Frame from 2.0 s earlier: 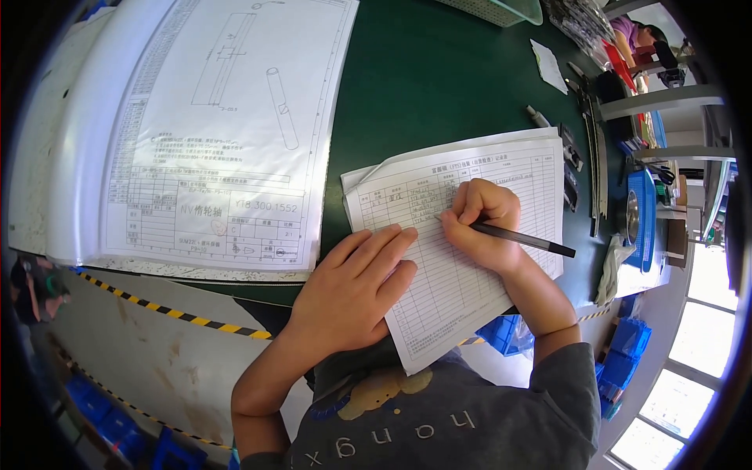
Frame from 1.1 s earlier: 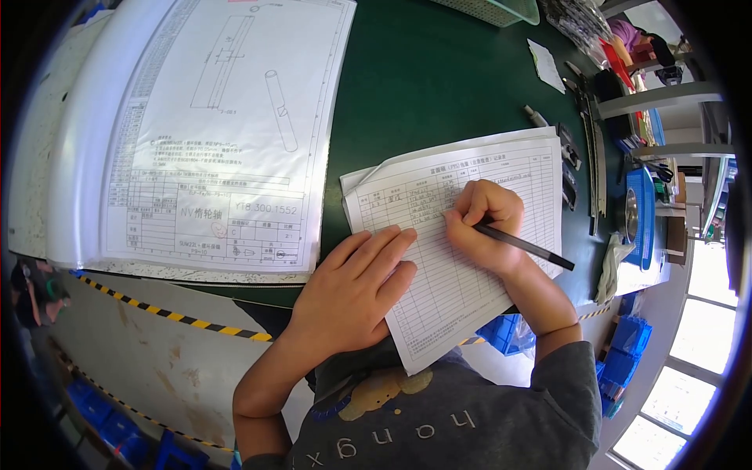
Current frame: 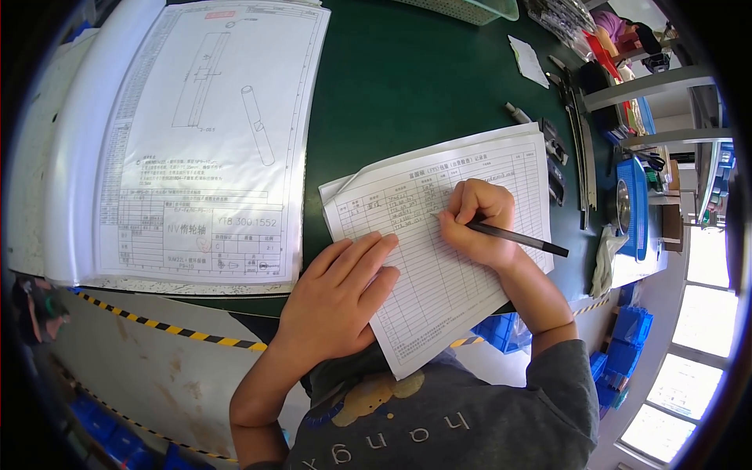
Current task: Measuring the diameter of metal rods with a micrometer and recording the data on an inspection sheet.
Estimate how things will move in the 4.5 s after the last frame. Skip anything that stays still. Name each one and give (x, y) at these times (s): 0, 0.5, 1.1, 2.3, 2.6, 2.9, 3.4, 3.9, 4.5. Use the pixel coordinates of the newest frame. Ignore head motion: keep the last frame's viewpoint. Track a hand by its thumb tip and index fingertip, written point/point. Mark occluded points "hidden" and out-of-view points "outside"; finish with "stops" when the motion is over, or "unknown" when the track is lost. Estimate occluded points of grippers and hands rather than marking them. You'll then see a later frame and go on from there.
black pen: (512, 236) (514, 234) (513, 239) (466, 208) (458, 207) (530, 231) (565, 248) (602, 144) (600, 96)
stack of inspection sheets: (441, 241) (441, 241) (441, 241) (458, 228) (454, 228) (441, 214) (447, 214) (578, 80) (555, 51)
right hand: (442, 217)/(469, 223) (446, 215)/(472, 222) (447, 213)/(472, 221) (445, 161)/(442, 157) (438, 167)/(437, 150) (527, 182)/(548, 164) (529, 256)/(502, 205) (589, 113)/(590, 107) (584, 71)/(572, 78)

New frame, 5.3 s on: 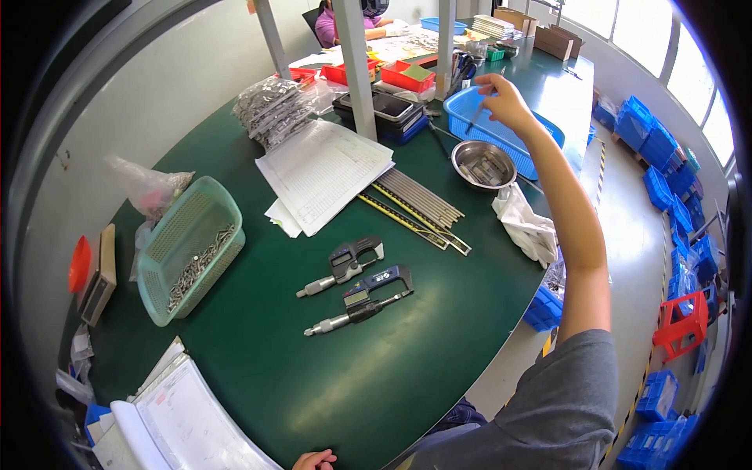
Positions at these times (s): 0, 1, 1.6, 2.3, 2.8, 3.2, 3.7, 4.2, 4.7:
black pen: (476, 115) (454, 64) hidden hidden hidden hidden hidden hidden hidden
stack of inspection sheets: (323, 170) (323, 170) (310, 149) (316, 147) (315, 149) (314, 165) (320, 171) stops
long digital caliper: (409, 209) (409, 209) (409, 209) (409, 209) (413, 213) (412, 214) (398, 180) (402, 199) (393, 194)
shorter digital caliper: (388, 213) (388, 213) (388, 213) (388, 213) (388, 213) (388, 213) (388, 213) (388, 213) (404, 232)
bunch of metal rods: (421, 197) (421, 197) (406, 194) (438, 210) (437, 222) stops
left hand: (327, 463)/(327, 453) (304, 316)/(307, 298) (314, 179)/(314, 167) (315, 169)/(316, 148) (306, 170)/(302, 148) (301, 188)/(296, 173) (354, 199)/(357, 186) (356, 210)/(355, 199) (354, 200)/(348, 203)
right hand: (482, 93)/(477, 77) (447, 69)/(443, 59) (389, 234)/(383, 193) (431, 261)/(421, 221) (379, 205)/(381, 190) (362, 189)/(372, 178) (358, 152)/(366, 142) (350, 172)/(362, 164) (375, 230)/(400, 209)

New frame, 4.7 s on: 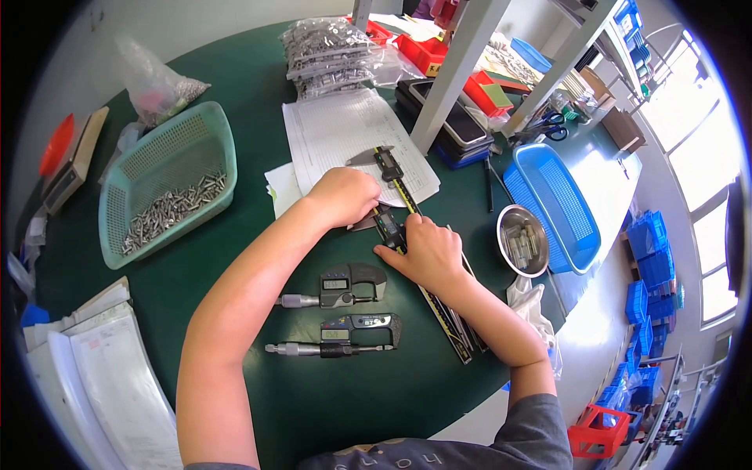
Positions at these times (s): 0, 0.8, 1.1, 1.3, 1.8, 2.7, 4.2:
long digital caliper: (417, 215) (417, 215) (417, 215) (429, 242) (426, 252) (414, 247) (414, 247)
shorter digital caliper: (414, 273) (383, 250) stops
bunch of metal rods: (458, 308) (458, 308) (458, 308) (461, 293) (475, 296) (466, 247) (455, 203)
left hand: (372, 204)/(364, 203) (323, 212)/(324, 213) (394, 313)/(397, 300) (412, 314)/(415, 300) (408, 326)/(414, 303) (356, 375)/(369, 363) (351, 377)/(362, 371)
right hand: (382, 250)/(417, 240) (345, 205)/(371, 199) (449, 280)/(466, 279) (471, 340)/(491, 338) (460, 354)/(474, 353) (448, 263)/(462, 236) (446, 226)/(453, 203)

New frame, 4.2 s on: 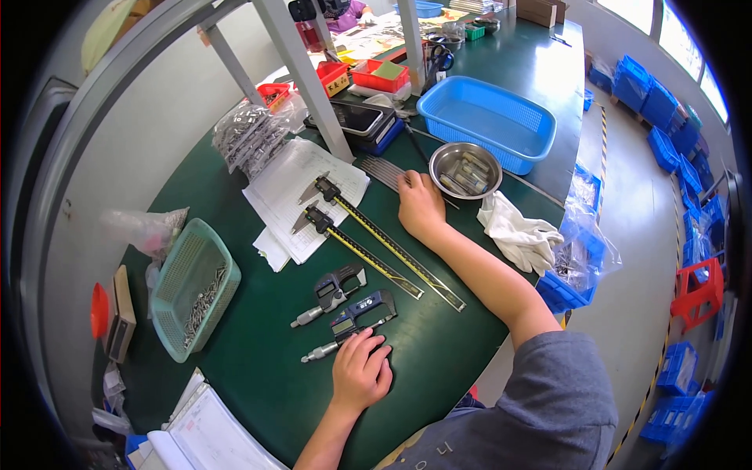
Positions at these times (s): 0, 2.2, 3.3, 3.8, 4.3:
bunch of metal rods: (397, 179) (443, 189) stops
small steel bowl: (465, 170) (466, 166) (392, 188) stops
left hand: (383, 360)/(387, 350) (387, 355)/(390, 346) (387, 355)/(390, 347) (389, 356)/(390, 347) (412, 342)/(403, 334)
right hand: (408, 199)/(402, 179) (461, 190)/(461, 183) (404, 221)/(397, 214) (444, 163)/(440, 156) (454, 150)/(450, 143)

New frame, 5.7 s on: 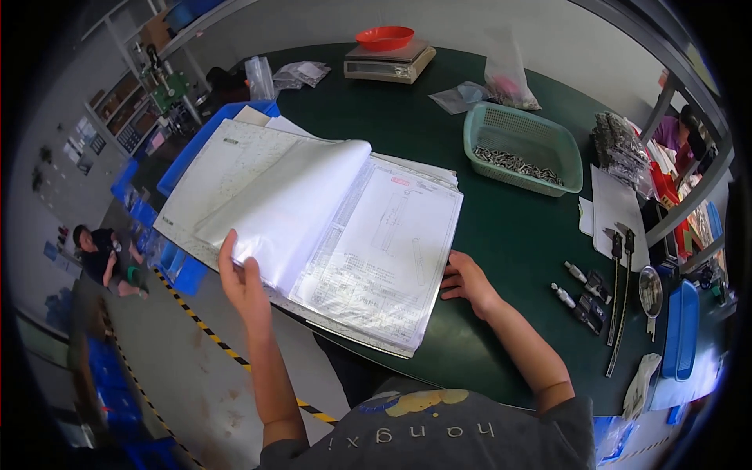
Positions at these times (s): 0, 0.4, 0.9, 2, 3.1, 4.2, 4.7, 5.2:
black lever-arch binder of drawings: (327, 229) (327, 227) (329, 232) (388, 253) (390, 253) (331, 210) (253, 28) outside
left hand: (253, 261)/(238, 236) (335, 341)/(346, 337) (296, 254)/(272, 227) (299, 312)/(279, 284) (352, 269)/(335, 233) (308, 337)/(312, 310) (173, 189)/(196, 150) unknown
right hand: (454, 255)/(444, 255) (472, 248)/(442, 262) (464, 257)/(441, 267) (490, 249)/(470, 248) (463, 263)/(462, 259) (432, 299)/(452, 225) (437, 274)/(488, 73) (456, 230)/(471, 156)

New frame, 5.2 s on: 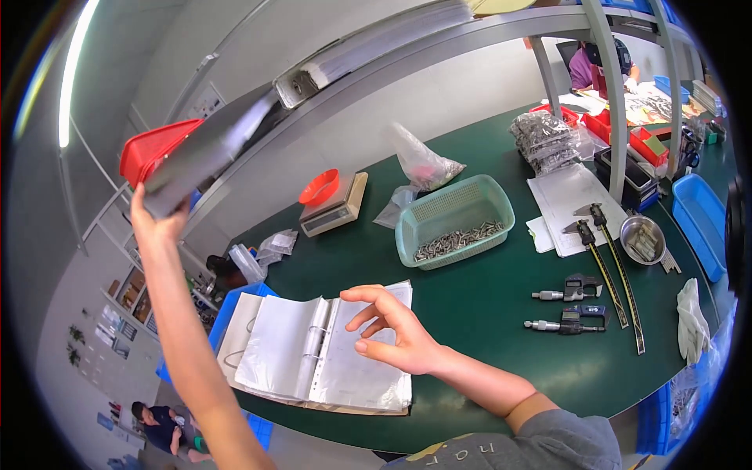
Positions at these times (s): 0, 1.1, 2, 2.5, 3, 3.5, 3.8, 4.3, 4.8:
black lever-arch binder of drawings: (211, 147) (229, 128) (216, 149) hidden hidden hidden hidden hidden hidden
left hand: (139, 183)/(157, 173) (263, 142)/(221, 112) (328, 308)/(337, 308) (408, 322)/(416, 315) (406, 330)/(414, 322) (396, 334)/(402, 334) (403, 347)/(409, 355) (401, 349)/(406, 355) (346, 332)/(356, 331)
right hand: (360, 348)/(345, 298) (365, 328)/(359, 279) (398, 343)/(387, 331) (486, 374)/(469, 357) (483, 376)/(466, 358) stops

